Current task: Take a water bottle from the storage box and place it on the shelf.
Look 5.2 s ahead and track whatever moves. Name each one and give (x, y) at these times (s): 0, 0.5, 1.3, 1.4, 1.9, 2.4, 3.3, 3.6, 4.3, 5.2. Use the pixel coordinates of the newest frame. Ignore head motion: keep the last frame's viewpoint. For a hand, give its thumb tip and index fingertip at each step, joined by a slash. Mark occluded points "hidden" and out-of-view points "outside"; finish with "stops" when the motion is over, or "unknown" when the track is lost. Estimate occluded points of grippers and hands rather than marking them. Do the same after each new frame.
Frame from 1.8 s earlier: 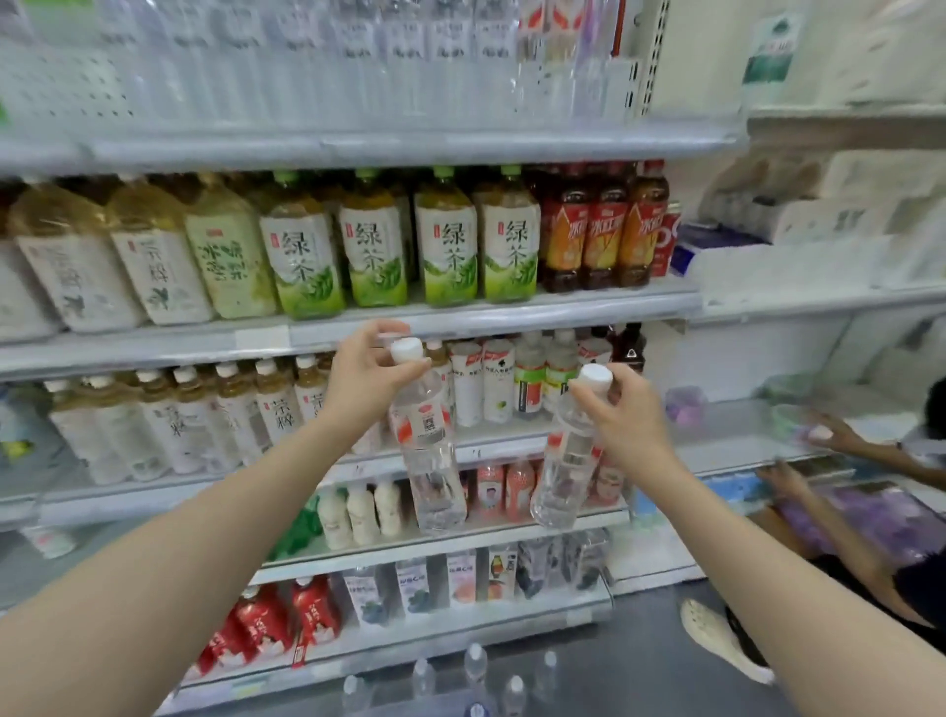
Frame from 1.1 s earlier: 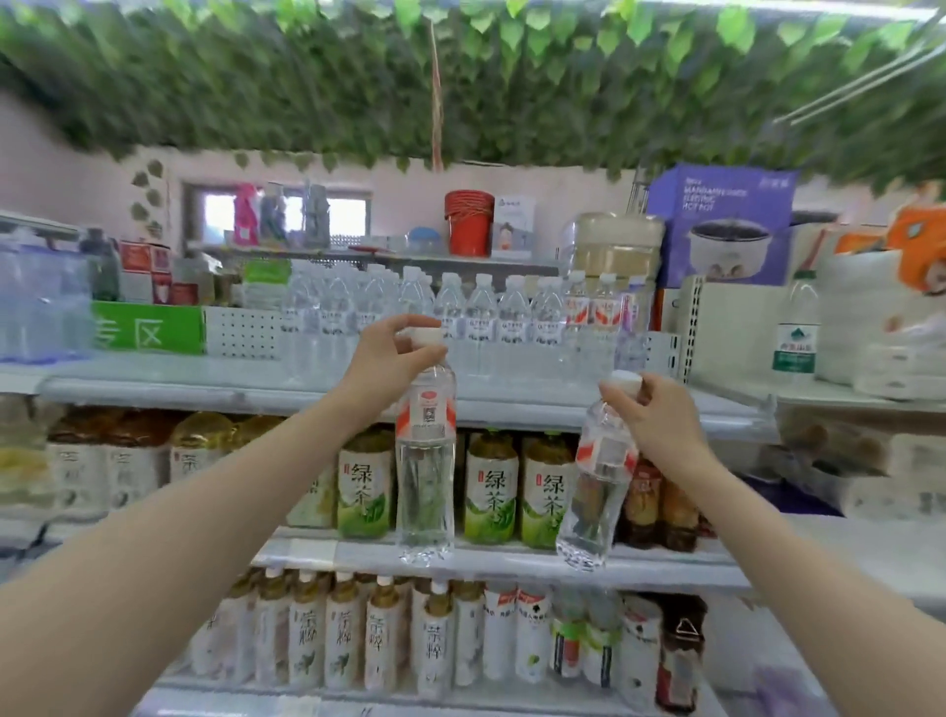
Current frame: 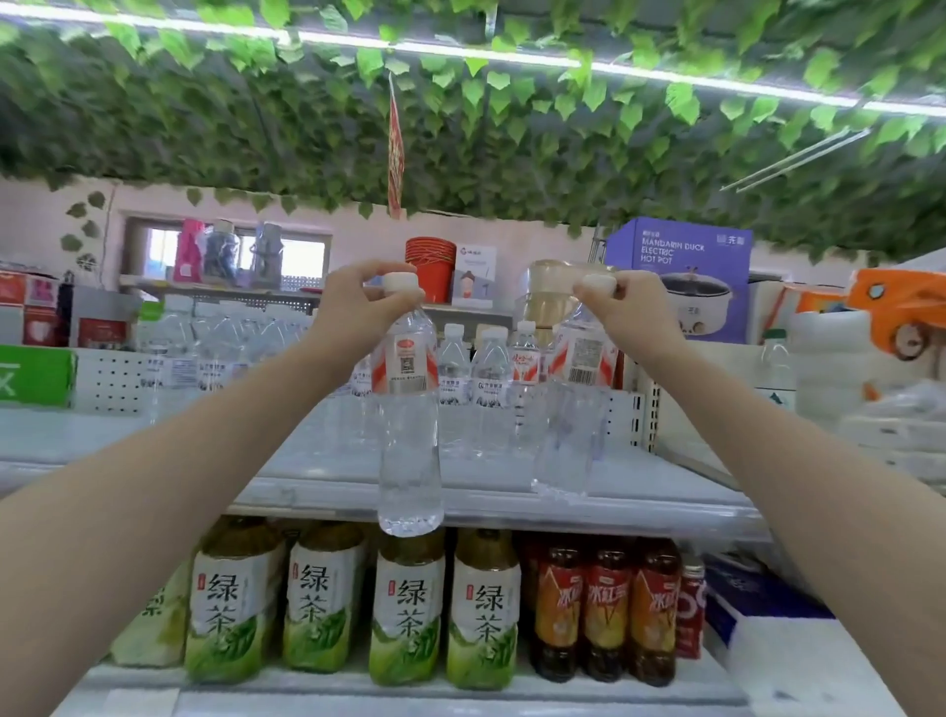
clear water bottle with red and white label: (576, 387) (552, 386) (537, 396) (538, 392) stops
clear water bottle with red and white label: (408, 407) (441, 398) (445, 441) (451, 443) (468, 455) (469, 450) (460, 445) (482, 434) (554, 415) (586, 392)
left hand: (425, 290)/(418, 265) (458, 290)/(453, 268) (465, 335)/(458, 313) (471, 336)/(462, 315) (481, 352)/(478, 331) (481, 349)/(478, 328) (467, 347)/(463, 328) (482, 336)/(475, 316) (522, 328)/(508, 314) (515, 468)/(511, 473)
right hand: (577, 284)/(608, 311) (545, 295)/(567, 317) (530, 331)/(550, 326) (520, 371)/(552, 339) (514, 426)/(555, 401) (523, 437)/(550, 408) (516, 431)/(540, 411) (528, 407)/(536, 395) (568, 462)/(560, 403) (559, 428)/(591, 401)

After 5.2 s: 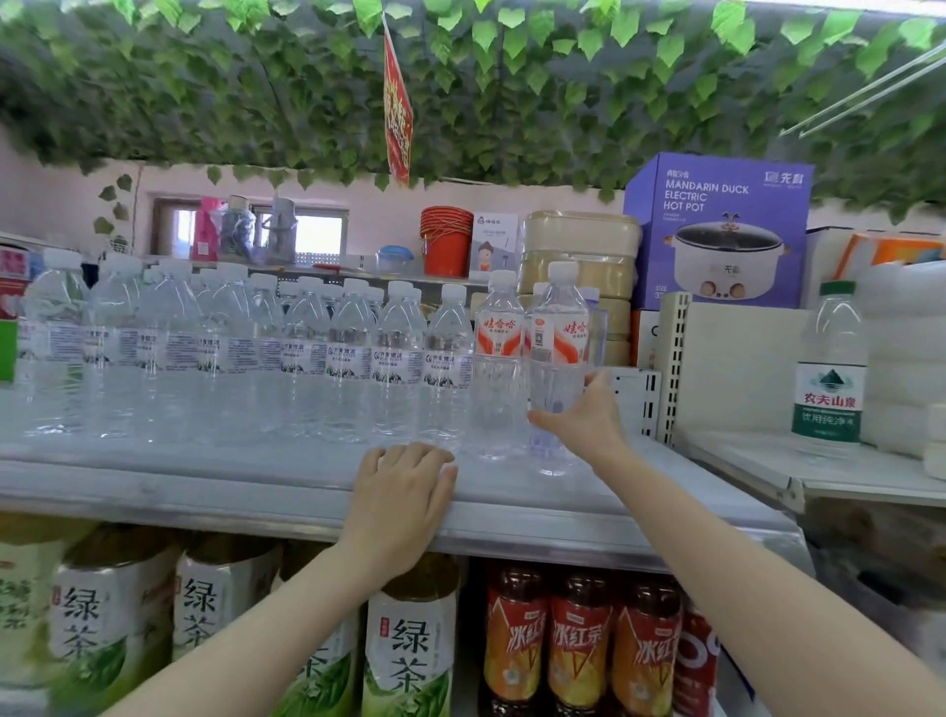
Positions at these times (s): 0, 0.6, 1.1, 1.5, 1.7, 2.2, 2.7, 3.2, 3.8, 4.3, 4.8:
clear water bottle with red and white label: (559, 367) (557, 370) (553, 368) (550, 367) (546, 367) (545, 366) (543, 368) (532, 369) stops
left hand: (446, 467)/(449, 472) (449, 472)/(445, 478) (447, 470)/(444, 478) (446, 471)/(443, 480) (446, 471)/(443, 479) (446, 472)/(442, 483) (449, 471)/(443, 477) (364, 561)/(363, 508) outside outside outside
right hand: (525, 414)/(571, 380) (529, 413)/(550, 392) (531, 413)/(559, 393) (539, 420)/(560, 395) (533, 415)/(556, 398) (541, 421)/(563, 396) (549, 427)/(567, 413) (551, 527)/(549, 470) outside outside outside

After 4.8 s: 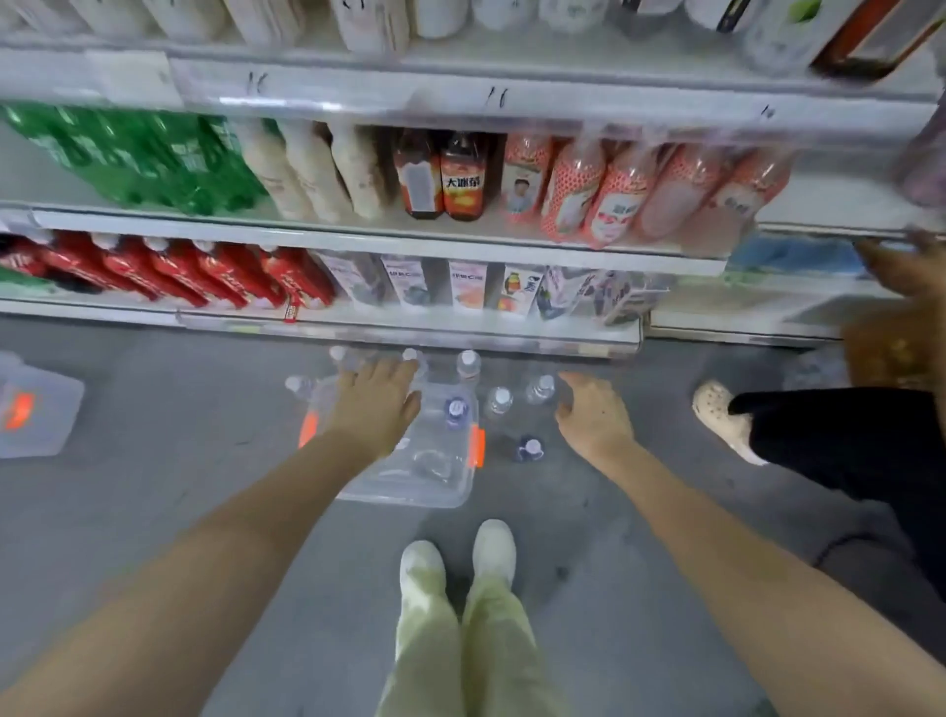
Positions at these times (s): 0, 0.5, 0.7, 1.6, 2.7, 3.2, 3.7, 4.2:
purple-tinted Ganten water bottle: (455, 412) (455, 412) (455, 412) (457, 410) outside hidden hidden hidden
left hand: (414, 387)/(410, 356) (444, 425)/(445, 409) (451, 424)/(453, 406) (443, 415)/(453, 400) outside unknown
right hand: (571, 402)/(562, 379) (529, 439)/(526, 430) (521, 438)/(520, 425) (520, 413)/(513, 407) outside unknown

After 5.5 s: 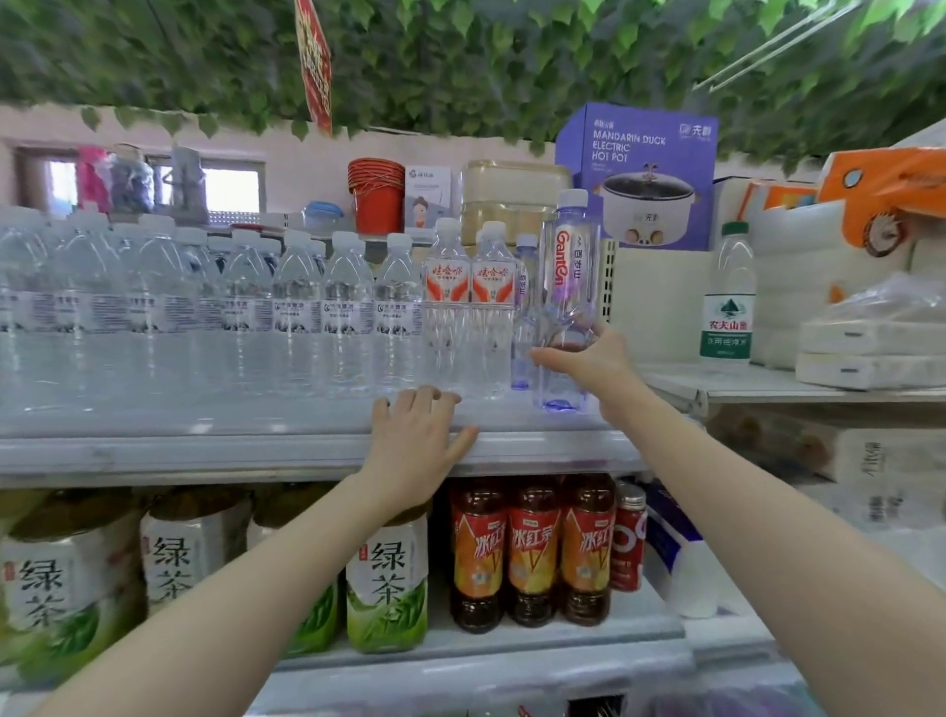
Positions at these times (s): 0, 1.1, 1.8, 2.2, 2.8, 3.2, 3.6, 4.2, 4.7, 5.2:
purple-tinted Ganten water bottle: (565, 302) (540, 314) (534, 315) (535, 315) (527, 322) stops
left hand: (472, 422)/(453, 395) (469, 425)/(453, 402) (465, 427)/(448, 407) (468, 419)/(458, 390) (405, 526)/(393, 460) outside/(262, 651) outside outside outside outside
right hand: (527, 356)/(559, 323) (526, 369)/(553, 350) (519, 368)/(542, 349) (548, 370)/(562, 361) (534, 511)/(536, 467) outside/(462, 646) outside outside outside outside

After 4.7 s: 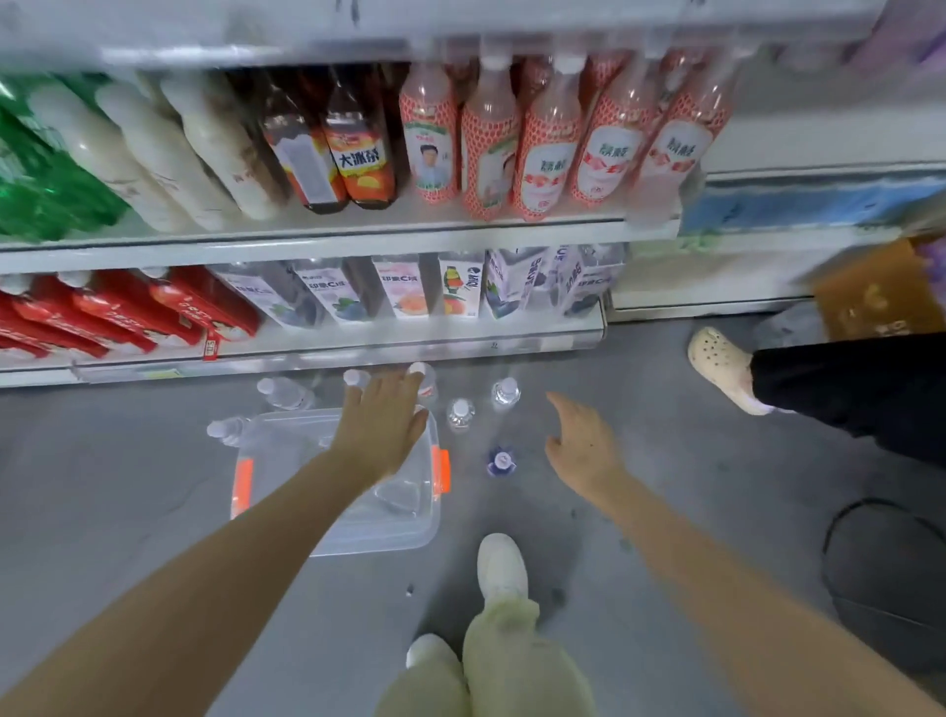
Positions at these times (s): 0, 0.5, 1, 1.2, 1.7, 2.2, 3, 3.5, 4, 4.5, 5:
purple-tinted Ganten water bottle: (500, 464) (500, 464) (494, 465) (495, 461) (499, 428) hidden hidden hidden hidden hidden hidden
clear water bottle with red and white label: (460, 415) (460, 415) (462, 422) (464, 423) (433, 383) hidden hidden hidden hidden hidden hidden
left hand: (422, 401)/(417, 366) (450, 425)/(444, 396) (464, 412)/(456, 402) (469, 416)/(462, 408) (444, 362)/(432, 343) unknown
right hand: (557, 433)/(553, 389) (496, 483)/(514, 439) (485, 475)/(496, 452) (488, 469)/(500, 449) (503, 437)/(510, 413) (498, 197)/(587, 3) unknown

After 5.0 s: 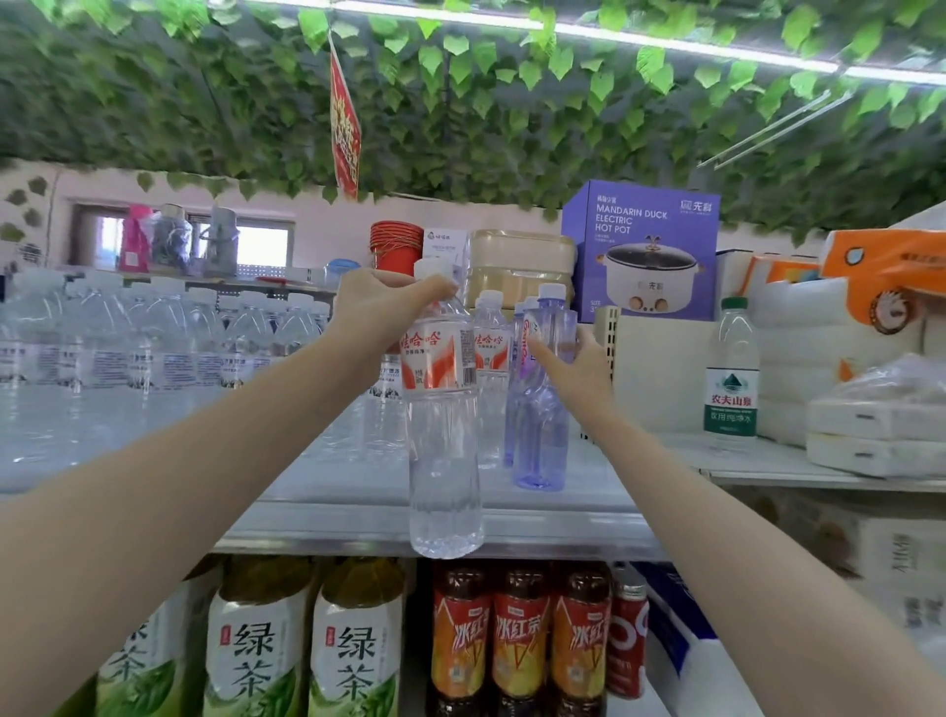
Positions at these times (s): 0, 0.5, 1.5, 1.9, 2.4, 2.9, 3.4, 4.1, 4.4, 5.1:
clear water bottle with red and white label: (442, 409) (441, 454) (420, 487) (409, 448) (368, 396) (421, 357) (434, 378) (435, 379) (434, 379) (425, 378)
left hand: (460, 283)/(447, 294) (452, 323)/(434, 327) (424, 355)/(412, 364) (362, 337)/(352, 343) (325, 289)/(323, 304) (314, 430)/(319, 421) (309, 456)/(320, 460) (315, 460)/(318, 463) (316, 461)/(317, 464) (294, 535)/(278, 516)
right hand: (530, 335)/(552, 327) (520, 418)/(562, 384) (537, 414)/(551, 385) (446, 429)/(465, 393) (380, 465)/(408, 379) (397, 409)/(443, 365) (409, 420)/(460, 390) (416, 427)/(467, 388) (417, 426)/(467, 389) (441, 513)/(478, 450)

